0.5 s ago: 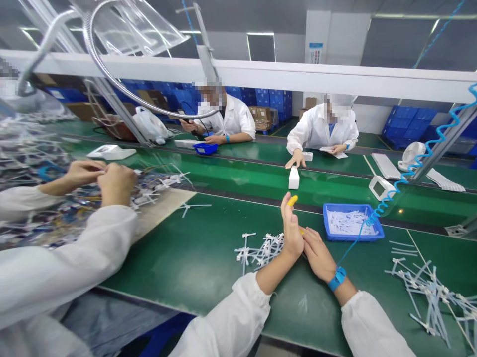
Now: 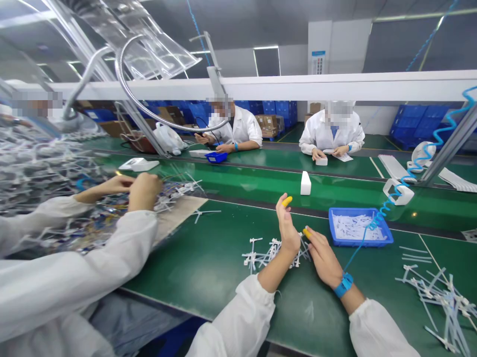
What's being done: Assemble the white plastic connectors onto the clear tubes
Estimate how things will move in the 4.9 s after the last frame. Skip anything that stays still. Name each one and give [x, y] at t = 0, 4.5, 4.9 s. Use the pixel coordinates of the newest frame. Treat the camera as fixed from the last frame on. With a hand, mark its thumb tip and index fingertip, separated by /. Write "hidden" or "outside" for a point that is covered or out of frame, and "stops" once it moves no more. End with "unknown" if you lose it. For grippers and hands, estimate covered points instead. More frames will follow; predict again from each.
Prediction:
left hand: [284, 212]/[288, 197] [278, 264]/[270, 247] [276, 261]/[270, 248]

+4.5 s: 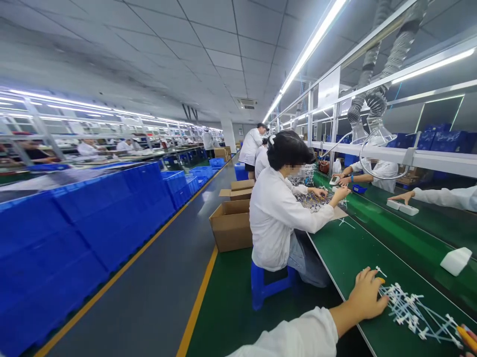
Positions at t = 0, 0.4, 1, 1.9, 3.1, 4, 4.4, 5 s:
white connector with clear tubes: hidden hidden hidden hidden hidden [453, 341] [453, 341] [461, 353]
left hand: [391, 302]/[386, 282] [388, 299]/[384, 283] [391, 309]/[396, 294] [392, 310]/[396, 297] [393, 310]/[396, 297] outside outside [473, 356]/[458, 356]

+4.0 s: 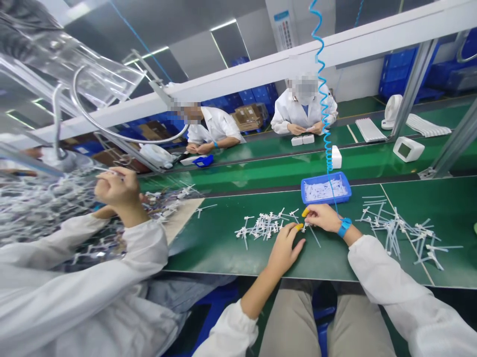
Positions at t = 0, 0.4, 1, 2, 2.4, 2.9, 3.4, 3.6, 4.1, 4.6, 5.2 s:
white connector with clear tubes: [294, 214] [294, 214] [297, 218] [312, 237] [316, 242] [319, 249] [316, 246] [316, 241] [315, 237] [315, 228] [315, 237]
white connector with clear tubes: [308, 230] [308, 231] [319, 231] stops
left hand: [301, 239]/[302, 226] [298, 233]/[298, 230] [297, 216]/[296, 222] [307, 233]/[307, 235] [317, 233]/[321, 228] [314, 242]/[324, 248] [314, 239]/[324, 246] [314, 233]/[323, 240] [314, 229]/[323, 231] [315, 223]/[319, 221] [317, 233]/[324, 236]
right hand: [305, 221]/[304, 220] [310, 224]/[305, 222] [315, 228]/[310, 229] [318, 225]/[315, 227] [335, 190]/[329, 186] [328, 195]/[327, 200] [333, 190]/[328, 191] [332, 189]/[328, 186] [329, 192]/[324, 191] [329, 190]/[325, 189] [318, 198]/[317, 192]

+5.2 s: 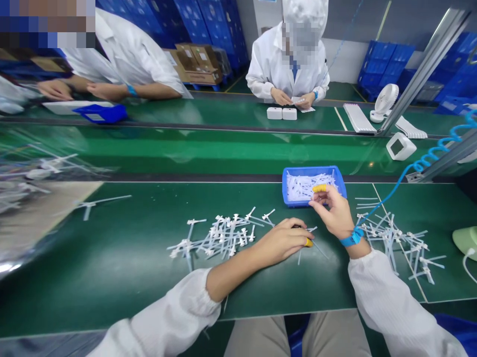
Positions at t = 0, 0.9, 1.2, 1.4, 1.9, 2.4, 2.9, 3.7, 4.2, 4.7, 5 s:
white connector with clear tubes: [301, 250] [303, 237] stops
short clear tube: [315, 196] [309, 227] [307, 227] [306, 228] [306, 228] [306, 228] [306, 228] [310, 226] stops
left hand: [305, 247]/[313, 249] [302, 232]/[302, 228] [301, 232]/[302, 227] [301, 232]/[302, 227] [303, 230]/[302, 227] [303, 230]/[301, 227] [305, 231]/[303, 226] stops
right hand: [311, 202]/[311, 194] [309, 225]/[308, 224] [306, 226]/[310, 229] [305, 226]/[310, 231] [306, 225]/[309, 230] [305, 226]/[306, 232] [306, 228]/[305, 233] [306, 229]/[306, 232] [307, 228]/[310, 235] [307, 228]/[308, 233] [306, 228]/[307, 231]

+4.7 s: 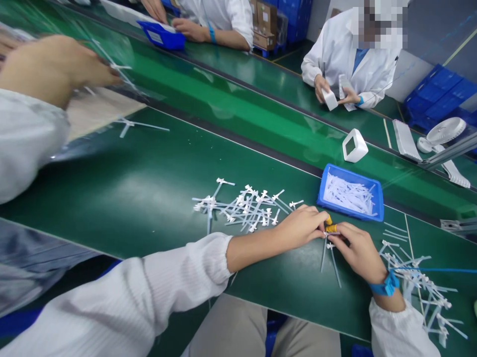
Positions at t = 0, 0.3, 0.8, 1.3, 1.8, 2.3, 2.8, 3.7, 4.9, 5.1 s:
white connector with clear tubes: [325, 242] [325, 241] [325, 242] [325, 243] [329, 229] [335, 230] [338, 228] [336, 231] [335, 225] [335, 226]
short clear tube: [333, 234] [333, 232] [332, 234] [330, 235] [334, 223] [337, 220] [340, 218] [338, 220] [338, 213] [338, 213]
left hand: [326, 236]/[323, 230] [326, 236]/[323, 229] [326, 237]/[325, 229] [325, 234]/[323, 228] [323, 227]/[325, 226] [334, 227]/[331, 226] [334, 225]/[335, 227] [332, 226]/[331, 230] stops
right hand: [330, 234]/[329, 239] [330, 234]/[329, 238] [330, 234]/[328, 238] [328, 233]/[329, 243] [348, 222]/[341, 218] [337, 226]/[336, 223] [339, 224]/[336, 222] [336, 226]/[334, 230] [337, 229]/[333, 223] [337, 228]/[332, 225]

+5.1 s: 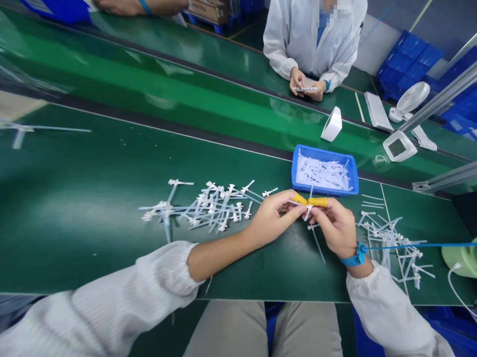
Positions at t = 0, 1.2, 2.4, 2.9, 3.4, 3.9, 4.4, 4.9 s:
white connector with clear tubes: [309, 207] [419, 259] hidden hidden hidden hidden hidden hidden
white connector with clear tubes: [268, 193] [268, 193] [268, 193] [268, 193] [268, 193] [272, 189] [277, 184] [271, 163]
left hand: [309, 206]/[305, 211] [312, 233]/[312, 233] [307, 228]/[307, 228] [305, 229]/[306, 229] [307, 229]/[310, 231] [283, 192]/[292, 191] [277, 186]/[277, 184] [268, 168]/[268, 156]
right hand: [312, 209]/[307, 206] [436, 265]/[426, 257] [312, 173]/[311, 180] [313, 174]/[311, 177] [318, 178]/[312, 176] [318, 178]/[314, 172] [321, 178]/[316, 174] [322, 178]/[319, 169]

